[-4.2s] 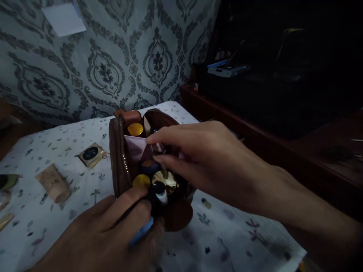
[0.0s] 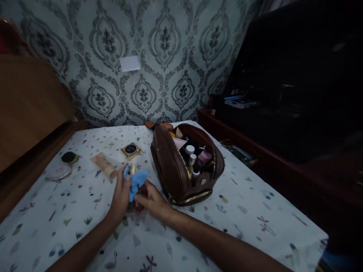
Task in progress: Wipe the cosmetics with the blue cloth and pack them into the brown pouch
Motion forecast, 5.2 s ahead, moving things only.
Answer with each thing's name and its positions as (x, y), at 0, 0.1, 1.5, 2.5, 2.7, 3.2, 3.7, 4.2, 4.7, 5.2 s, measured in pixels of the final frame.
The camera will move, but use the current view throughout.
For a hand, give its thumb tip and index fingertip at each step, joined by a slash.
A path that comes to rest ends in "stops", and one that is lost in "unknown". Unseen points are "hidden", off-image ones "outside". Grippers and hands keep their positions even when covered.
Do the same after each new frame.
blue cloth: (136, 182) (139, 179) (123, 172) (125, 181) (121, 182) (104, 173) (125, 183) (124, 182) (116, 181) (115, 182)
slim gold tube with shiny cap: (133, 172) (137, 165) (136, 187) (139, 190) (139, 191) (135, 177) (132, 161) (151, 177) (151, 176) (149, 181)
left hand: (129, 174)/(128, 166) (140, 183)/(135, 166) (125, 173)/(123, 173) (138, 183)/(135, 190) (130, 178)/(128, 187) (107, 160)/(108, 170) (136, 184)/(137, 192) (134, 182)/(127, 195) (124, 176)/(130, 176) (121, 174)/(124, 183)
right hand: (130, 197)/(134, 188) (135, 191)/(138, 184) (135, 200)/(130, 186) (135, 193)/(137, 194) (132, 198)/(133, 196) (132, 191)/(135, 193) (134, 187)/(133, 177) (138, 180)/(138, 180) (138, 181)/(137, 177) (134, 187)/(132, 181)

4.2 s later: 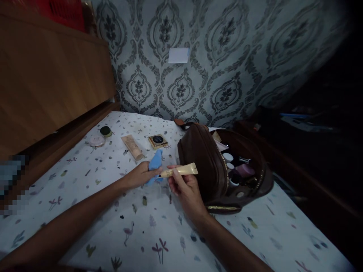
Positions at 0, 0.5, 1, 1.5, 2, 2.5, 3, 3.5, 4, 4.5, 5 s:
blue cloth: (155, 166) (148, 163) (147, 162) (147, 163) (155, 175) (157, 176) (156, 168) (151, 167) (144, 160) (155, 156) (223, 158)
slim gold tube with shiny cap: (178, 171) (178, 170) (175, 174) (176, 173) (179, 170) (177, 167) (178, 169) (161, 180) (160, 170) (182, 171) (296, 178)
left hand: (165, 169)/(154, 178) (158, 160)/(159, 162) (157, 158)/(153, 167) (157, 164)/(156, 163) (165, 184)/(166, 185) (168, 177)/(160, 186) (164, 173)/(153, 182) (165, 169)/(158, 170) (153, 155)/(152, 156) (170, 151)/(160, 155) (225, 159)/(241, 154)
right hand: (173, 169)/(168, 169) (173, 170)/(169, 165) (170, 173)/(165, 167) (170, 172)/(167, 167) (172, 170)/(168, 172) (165, 175)/(162, 172) (169, 174)/(166, 172) (159, 185)/(163, 189) (164, 181)/(164, 178) (198, 186)/(196, 178) (318, 183)/(315, 179)

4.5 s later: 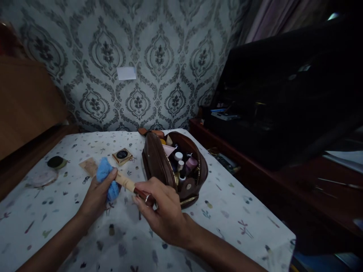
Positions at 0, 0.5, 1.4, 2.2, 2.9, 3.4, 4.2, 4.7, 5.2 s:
blue cloth: (107, 178) (163, 162) (147, 171) (147, 172) (147, 172) (147, 172) (147, 172) (148, 173) (153, 169)
slim gold tube with shiny cap: (130, 186) (201, 165) (193, 160) (181, 149) (166, 143) hidden hidden hidden hidden
left hand: (120, 168)/(115, 174) (163, 162)/(175, 154) (153, 167)/(162, 160) (152, 168)/(163, 160) (152, 168)/(162, 159) (153, 168)/(162, 160) (152, 168)/(162, 159) (152, 168)/(162, 159) (153, 170)/(165, 156)
right hand: (137, 197)/(134, 191) (210, 166)/(209, 162) (200, 160)/(198, 158) (186, 146)/(183, 146) (169, 141)/(167, 138) (161, 146)/(159, 145) (160, 146)/(160, 147) (161, 144)/(161, 150) (159, 149)/(156, 147)

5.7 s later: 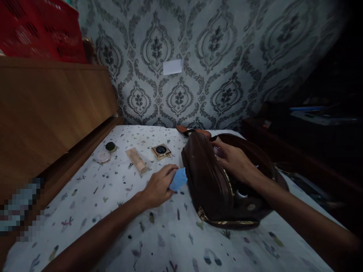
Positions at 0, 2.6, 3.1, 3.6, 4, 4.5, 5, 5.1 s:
blue cloth: (178, 179) hidden hidden (102, 154) (106, 161) (135, 182) (157, 182) (158, 182)
round pink compact: (102, 156) hidden hidden (103, 155) (115, 163) (148, 187) (154, 193) (156, 193)
right hand: (211, 153)/(204, 147) (210, 211)/(199, 206) (143, 196)/(139, 192) (148, 194)/(143, 191) (149, 192)/(144, 190) (146, 199)/(152, 183) stops

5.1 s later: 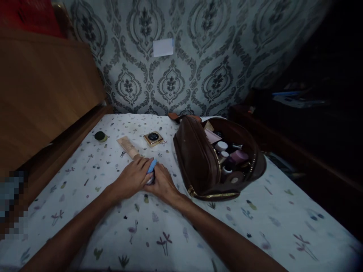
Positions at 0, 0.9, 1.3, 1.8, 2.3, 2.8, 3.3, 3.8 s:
blue cloth: (151, 166) (157, 162) (143, 170) (141, 169) (153, 173) (147, 174) stops
round pink compact: (150, 178) (160, 167) (148, 173) (152, 175) (162, 175) (155, 174) (160, 176) (158, 170)
left hand: (153, 173)/(156, 161) (151, 171)/(158, 163) (143, 159)/(145, 169) (145, 161)/(146, 161) (152, 174)/(159, 162) (152, 172)/(154, 166) (155, 177)/(156, 169) (155, 170)/(156, 161)
right hand: (141, 184)/(146, 169) (150, 171)/(156, 162) (146, 171)/(147, 171) (144, 183)/(146, 173) (155, 179)/(156, 174) (150, 175)/(157, 178) (156, 176)/(157, 172) (161, 169)/(164, 170)

